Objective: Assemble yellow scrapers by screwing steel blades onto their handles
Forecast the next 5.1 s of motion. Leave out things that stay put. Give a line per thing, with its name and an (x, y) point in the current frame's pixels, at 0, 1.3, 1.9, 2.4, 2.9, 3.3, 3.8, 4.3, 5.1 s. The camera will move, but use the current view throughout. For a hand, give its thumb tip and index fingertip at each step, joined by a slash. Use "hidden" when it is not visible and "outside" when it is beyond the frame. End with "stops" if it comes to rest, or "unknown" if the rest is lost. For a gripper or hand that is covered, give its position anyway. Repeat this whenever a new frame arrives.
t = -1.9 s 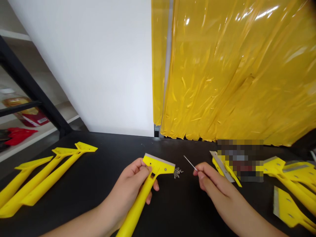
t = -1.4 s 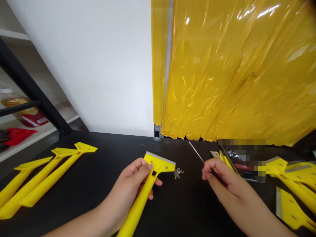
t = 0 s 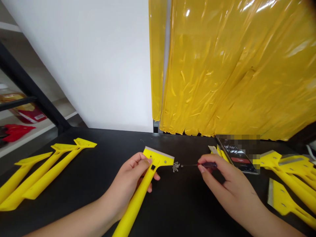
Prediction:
yellow scraper with blade: (146, 180) (147, 182) (147, 180) (147, 180) (147, 179) (148, 180) (148, 183) (164, 217) (165, 220)
small screwdriver: (199, 165) (202, 169) (203, 170) (204, 170) (205, 170) (205, 170) (207, 171) (209, 182) (207, 185)
small screw: (182, 166) (185, 173) (185, 174) (186, 176) (188, 176) (187, 176) (188, 176) (173, 189) (173, 194)
left hand: (153, 157)/(151, 164) (153, 158)/(150, 165) (153, 159)/(151, 166) (153, 158)/(150, 166) (153, 158)/(150, 167) (154, 158)/(151, 166) (157, 161)/(154, 170) (174, 193)/(177, 198) (176, 199)/(178, 202)
right hand: (201, 168)/(199, 164) (203, 169)/(200, 163) (204, 170)/(201, 162) (206, 171)/(203, 163) (206, 170)/(203, 162) (206, 171)/(203, 164) (211, 171)/(208, 163) (216, 182)/(213, 180) (212, 183)/(208, 183)

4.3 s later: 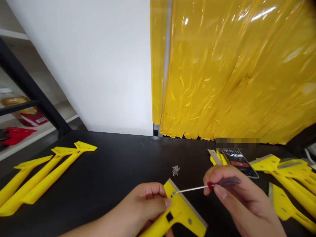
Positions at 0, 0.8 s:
left hand: (174, 197)/(177, 203) (177, 203)/(178, 206)

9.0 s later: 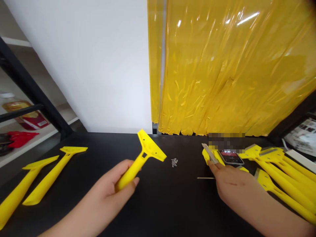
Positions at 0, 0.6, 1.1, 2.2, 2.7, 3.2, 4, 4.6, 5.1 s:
small screwdriver: (212, 178) (210, 169) (213, 170) hidden hidden hidden (196, 204) hidden hidden
yellow scraper handle: (138, 163) (161, 172) (158, 172) (167, 197) (166, 196) (165, 194) (153, 202) (165, 209) (162, 206)
steel blade: (210, 153) (207, 151) (200, 161) (188, 185) (176, 189) (173, 193) (166, 184) (172, 193) (175, 190)
yellow clamp plate: (206, 157) (203, 168) (192, 168) (192, 168) (192, 168) (192, 168) (191, 190) (177, 189) (168, 193)
left hand: (141, 178)/(137, 180) (168, 176)/(162, 185) (163, 171)/(162, 180) (178, 202)/(179, 197) unknown
right hand: (223, 175)/(206, 164) (220, 166)/(208, 156) (217, 166)/(204, 162) (181, 178)/(190, 183) (172, 187)/(183, 192) (170, 202)/(179, 200) (204, 203)/(202, 198) (176, 195)/(181, 201) (170, 202)/(177, 204)

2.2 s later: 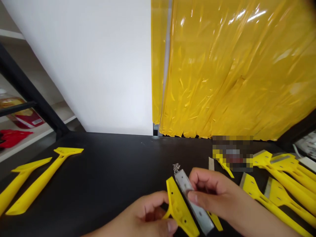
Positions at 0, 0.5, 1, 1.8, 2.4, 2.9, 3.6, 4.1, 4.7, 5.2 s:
small screwdriver: hidden hidden hidden (202, 218) hidden hidden (193, 190) (199, 179) (192, 186) (187, 191)
yellow scraper handle: (169, 214) (168, 214) (168, 213) (152, 218) (167, 228) (164, 224) (170, 200) (163, 209) (152, 207) (146, 203)
steel blade: (194, 201) (180, 204) (176, 208) (167, 196) (174, 207) (178, 204) (179, 187) (180, 174) (161, 174) (155, 167)
yellow clamp plate: (215, 219) (215, 219) (215, 219) (197, 204) (183, 209) (172, 211) (179, 197) (182, 183) (161, 181) (154, 175)
right hand: (187, 193)/(197, 197) (175, 202)/(188, 207) (174, 221)/(183, 216) (211, 217)/(208, 212) (180, 212)/(186, 219) (172, 218)/(180, 221) (183, 193)/(193, 214) (188, 189)/(201, 200) (188, 175)/(192, 194) (196, 188)/(177, 171)

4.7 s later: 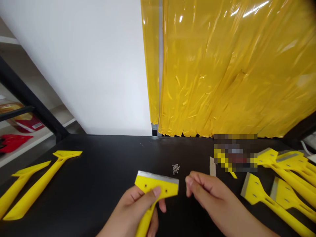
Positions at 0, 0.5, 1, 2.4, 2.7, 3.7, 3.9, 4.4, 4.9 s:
small screwdriver: (191, 189) (187, 194) (188, 193) (199, 198) (195, 197) (204, 185) (200, 164) (211, 158) (197, 172)
yellow scraper handle: (148, 213) (142, 209) (143, 207) (148, 221) (149, 221) (139, 209) (139, 206) (139, 203) (140, 203)
steel blade: (158, 177) (152, 170) (153, 171) (159, 180) (161, 181) (149, 168) stops
yellow clamp plate: (157, 186) (149, 179) (151, 179) (155, 190) (157, 192) (146, 177) (145, 175) stops
left hand: (159, 183)/(164, 209) (156, 178)/(159, 199) (156, 178)/(159, 199) (161, 187)/(167, 209) (164, 189)/(170, 207) (152, 177)/(148, 199) (150, 175)/(147, 196) (151, 173)/(149, 193) (151, 174)/(149, 197)
right hand: (186, 177)/(191, 198) (196, 191)/(176, 173) (196, 189)/(179, 177) (185, 195)/(183, 205) (182, 195)/(177, 200) (190, 170)/(178, 176) (195, 172)/(194, 171) (215, 156)/(211, 156) (198, 171)/(195, 170)

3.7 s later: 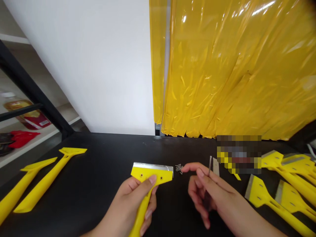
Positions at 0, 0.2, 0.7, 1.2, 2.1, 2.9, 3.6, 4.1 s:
small screwdriver: (208, 184) (203, 164) (215, 158) (201, 172) (198, 172) (206, 178) (206, 179) (219, 177)
steel blade: (153, 167) (152, 165) (152, 164) (153, 165) (154, 165) (154, 166) (154, 166) (160, 174)
yellow clamp plate: (152, 174) (151, 173) (151, 172) (152, 173) (153, 173) (152, 173) (153, 173) (158, 182)
small screw: hidden (181, 172) (181, 172) (181, 172) (181, 172) (188, 184) (188, 183) (183, 184)
left hand: (156, 174)/(153, 197) (155, 173)/(151, 194) (155, 171)/(153, 191) (155, 172)/(153, 194) (157, 172)/(153, 193) (158, 173)/(154, 194) (157, 173)/(154, 195) (159, 179)/(157, 203)
right hand: (194, 170)/(182, 175) (199, 172)/(198, 170) (219, 156)/(216, 156) (201, 171)/(198, 169) (199, 174)/(196, 172) (208, 176)/(202, 173) (208, 178)/(202, 176) (198, 177)/(199, 169)

